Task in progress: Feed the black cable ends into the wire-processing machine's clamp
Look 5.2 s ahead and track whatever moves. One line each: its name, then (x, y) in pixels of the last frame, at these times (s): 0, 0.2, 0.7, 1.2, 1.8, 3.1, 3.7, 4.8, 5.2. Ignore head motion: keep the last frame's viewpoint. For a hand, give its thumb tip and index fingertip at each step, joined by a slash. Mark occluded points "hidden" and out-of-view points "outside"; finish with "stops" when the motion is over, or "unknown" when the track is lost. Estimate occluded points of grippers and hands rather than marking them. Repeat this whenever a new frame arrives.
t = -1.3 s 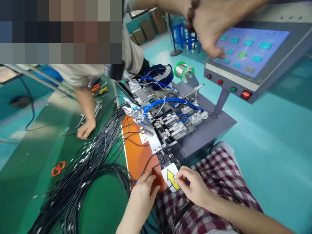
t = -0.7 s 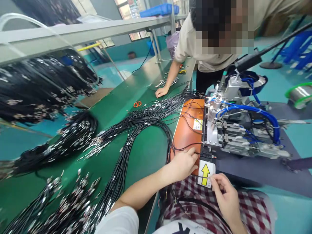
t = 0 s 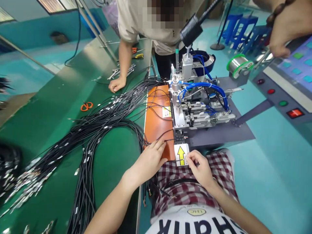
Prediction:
black cable with stripped end: (172, 161) (173, 160) (167, 160) (168, 160) (167, 160) (177, 158) (177, 158) (183, 158) (184, 157)
left hand: (166, 158)/(168, 144) (167, 157)/(168, 143) (154, 142)/(155, 142) (158, 132)/(159, 132) (149, 139)/(151, 139) (169, 148)/(172, 141) (179, 162)/(182, 154) (185, 159)/(183, 161) (182, 161)/(182, 160)

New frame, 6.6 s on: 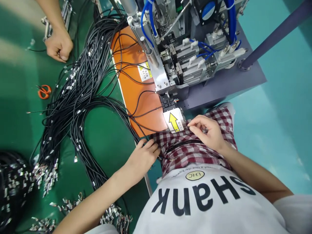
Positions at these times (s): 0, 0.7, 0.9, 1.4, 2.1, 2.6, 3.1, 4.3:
black cable with stripped end: (168, 133) (178, 132) (178, 133) (180, 129) (180, 129) (182, 130) (181, 129) (178, 128)
left hand: (155, 151)/(158, 155) (174, 138)/(177, 132) (176, 139)/(178, 133) (178, 134)/(180, 130) (178, 134)/(181, 130) (180, 135)/(183, 131) (182, 132)/(182, 130) (178, 131)/(178, 129)
right hand: (192, 127)/(190, 128) (187, 133)/(185, 130) (184, 134)/(183, 134) (189, 126)/(186, 130) (188, 125)/(185, 129) (187, 129)/(186, 131) (185, 131)/(186, 132) (181, 132)/(182, 134)

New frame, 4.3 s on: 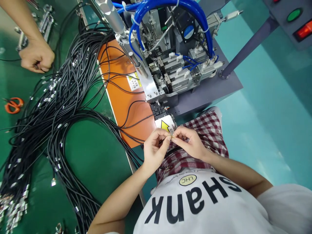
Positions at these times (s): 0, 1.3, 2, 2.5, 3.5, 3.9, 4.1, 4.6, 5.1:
black cable with stripped end: (170, 136) (168, 141) (170, 143) (173, 144) (174, 141) (172, 141) (170, 136) (162, 130) (163, 130)
left hand: (171, 139)/(170, 136) (165, 146)/(167, 142) (168, 151)/(173, 148) (174, 149)/(175, 147) (173, 145)/(173, 146) (171, 141)/(170, 141) (169, 139)/(170, 138) (164, 133)/(162, 132) (163, 133)/(161, 132)
right hand: (173, 139)/(174, 141) (182, 139)/(182, 138) (190, 135)/(188, 135) (178, 143)/(177, 143) (179, 143)/(179, 141) (176, 142)/(177, 145) (175, 138)/(176, 141) (168, 131)/(169, 134) (168, 131)/(169, 133)

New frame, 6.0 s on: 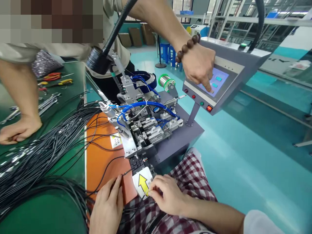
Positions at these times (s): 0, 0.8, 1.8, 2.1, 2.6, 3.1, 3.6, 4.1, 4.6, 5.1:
black cable with stripped end: (136, 204) (142, 210) (135, 217) (132, 215) (136, 209) (138, 202) (137, 188) (139, 185) (138, 179) (139, 180)
left hand: (121, 190)/(122, 174) (122, 191)/(122, 176) (120, 194)/(121, 179) (121, 182)/(119, 169) (132, 215)/(139, 203) (136, 207)/(139, 202) (137, 191)/(138, 191) (140, 188)/(141, 184) (137, 182)/(140, 181) (138, 183)/(141, 181)
right hand: (150, 193)/(151, 193) (153, 200)/(153, 200) (149, 206)/(151, 211) (147, 206)/(148, 210) (159, 229)/(159, 230) (158, 185)/(156, 188) (147, 180)/(148, 179) (148, 176)/(149, 178) (147, 168)/(146, 173) (146, 174)/(148, 176)

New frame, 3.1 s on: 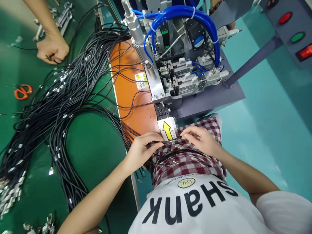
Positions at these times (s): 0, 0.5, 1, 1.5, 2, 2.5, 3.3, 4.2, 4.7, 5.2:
black cable with stripped end: (165, 142) (165, 131) (166, 129) (166, 124) (167, 125) (166, 125) (159, 109) (160, 108) (162, 113) (162, 113)
left hand: (162, 145)/(165, 142) (165, 134)/(165, 134) (168, 132)/(169, 129) (165, 126)/(167, 126) (166, 127)/(169, 126) (166, 130)/(168, 126) (156, 112)/(162, 108) (156, 112)/(162, 108) (166, 114)/(168, 112) (167, 113)/(165, 113)
right hand: (185, 135)/(182, 137) (177, 128)/(175, 127) (177, 124)/(177, 127) (177, 116)/(174, 121) (175, 121)/(176, 124) (178, 121)/(179, 125) (169, 105)/(170, 108) (170, 105)/(170, 107) (171, 111)/(170, 111) (169, 114)/(170, 116)

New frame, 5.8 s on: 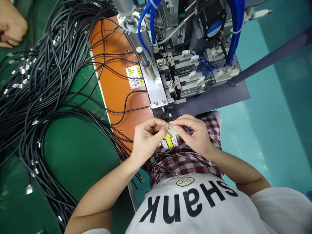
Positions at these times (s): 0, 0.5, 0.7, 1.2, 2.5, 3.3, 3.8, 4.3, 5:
black cable with stripped end: (165, 126) (167, 126) (167, 124) (162, 116) stops
left hand: (169, 127)/(168, 127) (172, 130)/(171, 127) (163, 129)/(166, 126) (155, 121)/(163, 116) stops
right hand: (175, 127)/(169, 124) (176, 124)/(176, 127) (178, 119)/(179, 122) (172, 112)/(173, 115) (172, 111)/(174, 115) (174, 112)/(174, 115) (174, 117)/(174, 119) (174, 114)/(174, 117) (171, 112)/(171, 114)

